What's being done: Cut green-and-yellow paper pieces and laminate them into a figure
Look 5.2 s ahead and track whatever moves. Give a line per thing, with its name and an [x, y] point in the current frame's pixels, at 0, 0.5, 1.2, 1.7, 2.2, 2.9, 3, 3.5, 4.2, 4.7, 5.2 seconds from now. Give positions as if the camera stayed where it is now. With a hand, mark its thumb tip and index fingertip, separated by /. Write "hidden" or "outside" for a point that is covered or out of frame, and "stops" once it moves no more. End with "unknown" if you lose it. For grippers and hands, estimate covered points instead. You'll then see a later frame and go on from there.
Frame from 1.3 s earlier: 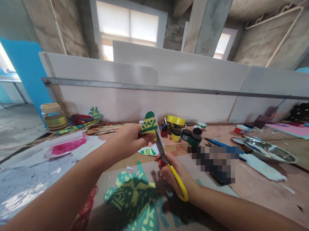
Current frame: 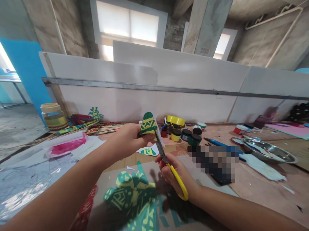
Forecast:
green-and-yellow paper wing cutout: [149, 124] [150, 126] [149, 127] [147, 125] [150, 133] [150, 134] [150, 134] [150, 133] [148, 130] [147, 130] [146, 126]
left hand: [152, 138]/[145, 145] [152, 140]/[145, 146] [154, 139]/[148, 146] [156, 133]/[147, 141] [153, 134]/[148, 140] [154, 137]/[148, 142] [154, 138]/[148, 143] [153, 136]/[148, 140] [152, 134]/[145, 141] [150, 132]/[146, 136] [150, 129]/[146, 133]
right hand: [162, 166]/[156, 164] [163, 167]/[156, 162] [161, 166]/[157, 163] [159, 166]/[157, 163] [170, 166]/[158, 162] [169, 162]/[160, 160] [169, 162]/[160, 160] [167, 162]/[159, 160] [165, 162]/[158, 161] [163, 164]/[157, 163] [162, 167]/[156, 165]

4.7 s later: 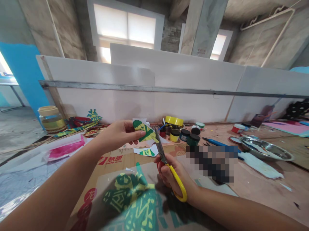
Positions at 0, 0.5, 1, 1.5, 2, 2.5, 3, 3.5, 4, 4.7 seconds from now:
green-and-yellow paper wing cutout: [145, 131] [144, 128] [144, 127] [144, 127] [143, 128] [149, 136] stops
left hand: [148, 133]/[144, 137] [147, 130]/[144, 134] [147, 129]/[141, 135] [146, 128]/[140, 134] [145, 130]/[139, 135] [150, 139]/[147, 143] [150, 139]/[148, 141] [151, 139]/[149, 142] [151, 138]/[148, 142] [151, 139]/[146, 143]

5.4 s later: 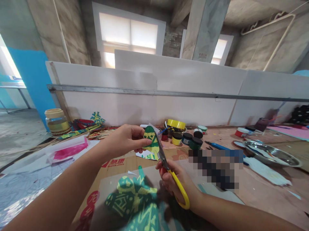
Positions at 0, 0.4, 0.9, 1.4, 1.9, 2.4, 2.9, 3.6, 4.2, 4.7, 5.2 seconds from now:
green-and-yellow paper wing cutout: [152, 139] [151, 141] [156, 149] [156, 149] [156, 149] [153, 149] [155, 149] [149, 149] [151, 157] [154, 158] [154, 157]
left hand: [153, 141]/[147, 147] [155, 136]/[143, 145] [159, 143]/[150, 152] [159, 143]/[148, 152] [159, 144]/[145, 151] [157, 143]/[150, 151] [158, 143]/[147, 151] [155, 139]/[150, 147] [158, 146]/[149, 154] [159, 148]/[149, 156] [159, 148]/[152, 156]

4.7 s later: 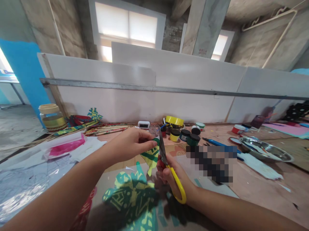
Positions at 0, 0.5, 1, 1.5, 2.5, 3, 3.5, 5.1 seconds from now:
scissors with yellow and red handles: [167, 166] [167, 166] [167, 166] [166, 166] [165, 166] [164, 165] [163, 165] [160, 158]
green-and-yellow paper wing cutout: [152, 153] [151, 153] [149, 153] [147, 151] [142, 137] [140, 136] [138, 135] [121, 155]
left hand: [156, 144]/[146, 152] [156, 143]/[149, 152] [156, 143]/[146, 151] [155, 142]/[149, 150] [153, 140]/[147, 146] [151, 139]/[147, 143] [147, 139]/[144, 140] [123, 155]/[123, 156]
right hand: [166, 170]/[157, 165] [164, 169]/[156, 164] [162, 167]/[156, 163] [160, 168]/[155, 164] [158, 168]/[155, 164] [155, 168]/[155, 165] [153, 170]/[155, 167] [153, 174]/[145, 178]

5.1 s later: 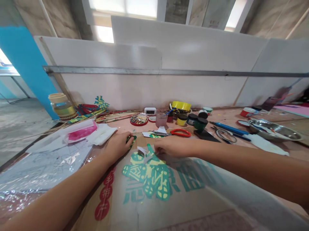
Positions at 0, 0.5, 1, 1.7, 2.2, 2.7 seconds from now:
green-and-yellow paper wing cutout: [131, 138] [133, 138] [132, 138] [132, 139] [132, 138] [126, 142]
white paper scraps: [143, 152] [180, 210] hidden hidden hidden hidden
right hand: [163, 152]/[156, 156] [224, 211]/[207, 190] unknown

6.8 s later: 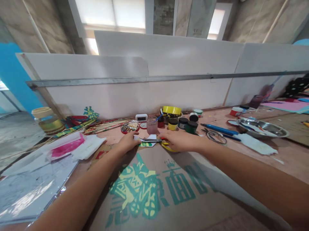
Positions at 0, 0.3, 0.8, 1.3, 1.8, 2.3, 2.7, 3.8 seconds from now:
scissors with yellow and red handles: [159, 141] [160, 141] [172, 121] [181, 122] [171, 131] [169, 144] [170, 143] [172, 144]
white sheet with green-and-yellow wing design: [147, 142] [133, 142] [140, 125] [159, 130] [128, 105] [143, 113] [143, 112] [140, 111]
left hand: [141, 140]/[139, 135] [132, 132]/[129, 135] [136, 115]/[134, 118] [158, 129]/[153, 133] [137, 111]/[138, 120] [148, 117]/[147, 126] [152, 116]/[151, 124] [147, 117]/[147, 118]
right hand: [166, 144]/[157, 140] [166, 143]/[156, 139] [164, 122]/[163, 122] [162, 131]/[165, 121] [167, 126]/[163, 130] [161, 143]/[156, 142] [165, 143]/[157, 142] [165, 145]/[159, 144]

